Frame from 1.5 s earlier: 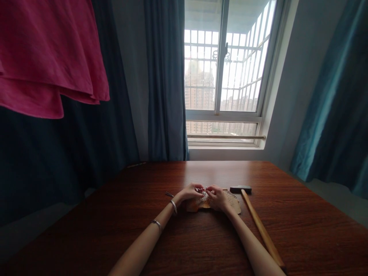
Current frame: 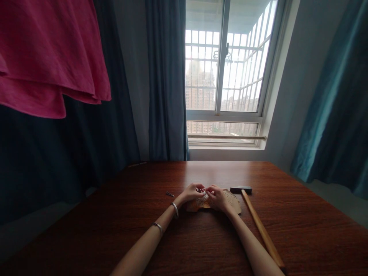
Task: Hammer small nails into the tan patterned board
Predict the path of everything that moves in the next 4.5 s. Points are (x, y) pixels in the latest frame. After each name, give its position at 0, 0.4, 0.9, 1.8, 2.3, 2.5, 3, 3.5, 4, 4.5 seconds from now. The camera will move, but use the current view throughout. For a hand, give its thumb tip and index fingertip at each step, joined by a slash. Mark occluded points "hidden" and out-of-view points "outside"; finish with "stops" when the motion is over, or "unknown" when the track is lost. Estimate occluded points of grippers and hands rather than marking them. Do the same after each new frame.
wooden-handled hammer: (254, 215) (254, 215) (254, 215) (254, 215) (254, 215) (254, 215) (254, 215) (255, 203) (229, 199) (223, 200)
right hand: (207, 191)/(205, 194) (208, 192)/(205, 194) (207, 193)/(206, 195) (207, 192)/(206, 195) (210, 192)/(207, 192) (221, 185)/(218, 183) (251, 209)/(255, 209) (249, 200)/(249, 202) (227, 196)/(226, 201) (220, 194)/(217, 195)

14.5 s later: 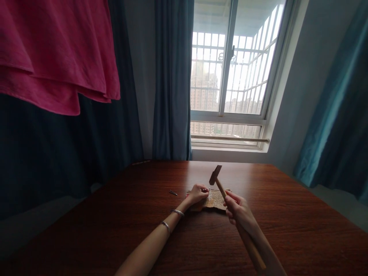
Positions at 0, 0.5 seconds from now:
right hand: (224, 196)/(222, 191) (232, 210)/(226, 196)

